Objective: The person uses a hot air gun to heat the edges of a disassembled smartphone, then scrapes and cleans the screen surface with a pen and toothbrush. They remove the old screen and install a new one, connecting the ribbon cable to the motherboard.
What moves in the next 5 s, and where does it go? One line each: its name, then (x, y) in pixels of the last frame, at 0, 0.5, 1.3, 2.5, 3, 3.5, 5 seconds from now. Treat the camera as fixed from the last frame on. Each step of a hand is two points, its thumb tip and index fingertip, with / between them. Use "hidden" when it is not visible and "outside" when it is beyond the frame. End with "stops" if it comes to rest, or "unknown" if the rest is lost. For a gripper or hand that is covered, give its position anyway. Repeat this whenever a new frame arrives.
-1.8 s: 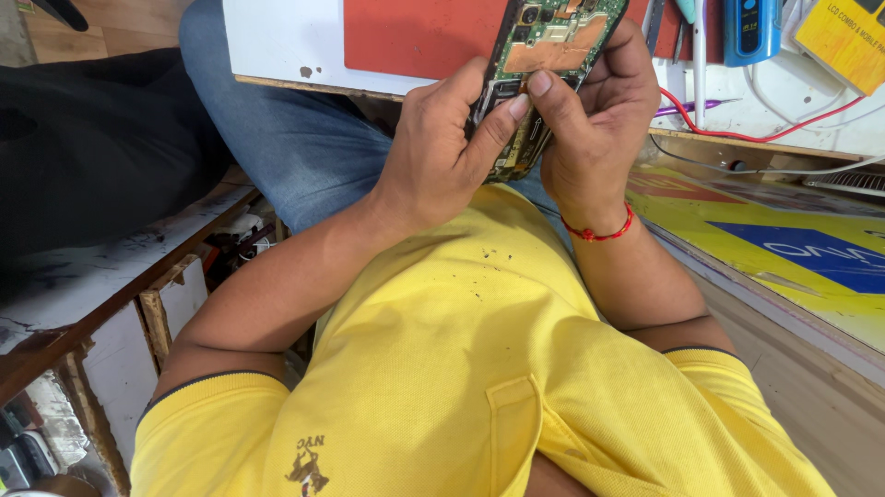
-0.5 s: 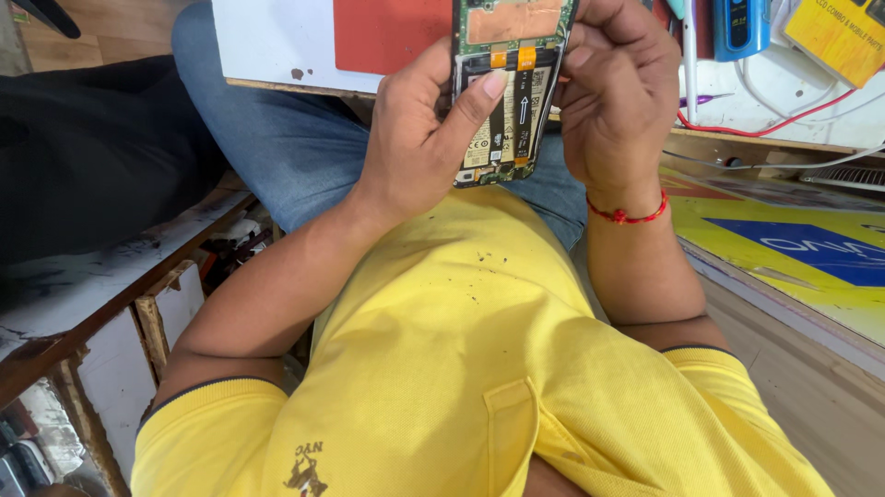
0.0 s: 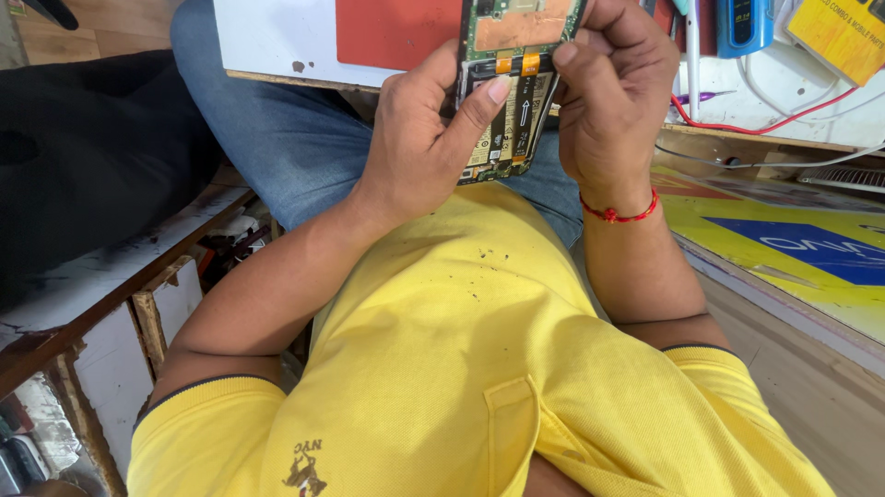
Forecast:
opened smartphone with exposed battery and board: (513, 65) (509, 69) (510, 72) (514, 68) (519, 74) (455, 15) outside
left hand: (503, 80)/(510, 50) (495, 87)/(507, 63) (499, 86)/(511, 59) (504, 85)/(508, 59) (505, 100)/(507, 69) outside/(432, 5) (441, 8)/outside
right hand: (572, 47)/(566, 24) (544, 61)/(551, 25) (576, 42)/(577, 28) (567, 51)/(604, 16) (558, 45)/(616, 27) (530, 82)/(527, 22) (471, 86)/outside

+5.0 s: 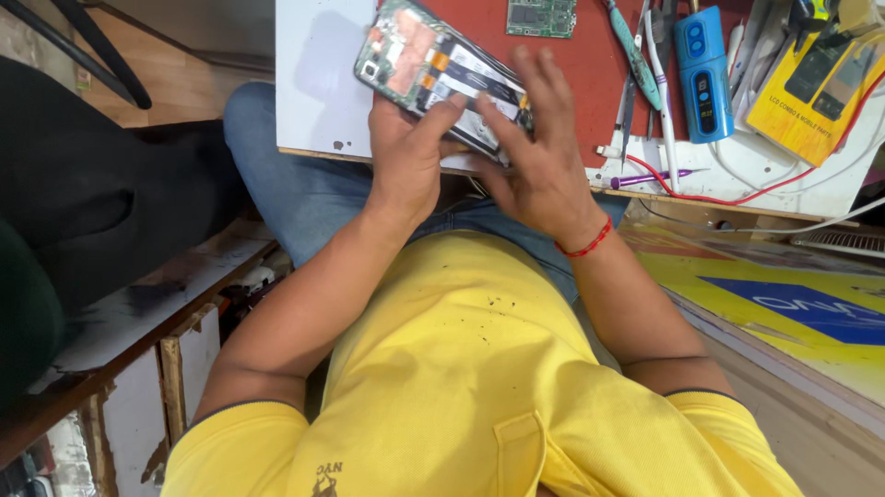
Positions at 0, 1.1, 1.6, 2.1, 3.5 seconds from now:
opened smartphone with exposed battery and board: (449, 80) (478, 86) (486, 81) (483, 86) (482, 77)
left hand: (459, 100)/(447, 55) (425, 167)/(425, 154) (457, 135)/(446, 90) (445, 133)/(442, 86) (447, 123)/(445, 92)
right hand: (483, 160)/(496, 91) (524, 92)/(560, 57) (528, 95)/(573, 83) (540, 104)/(593, 69) (474, 76)/(466, 57)

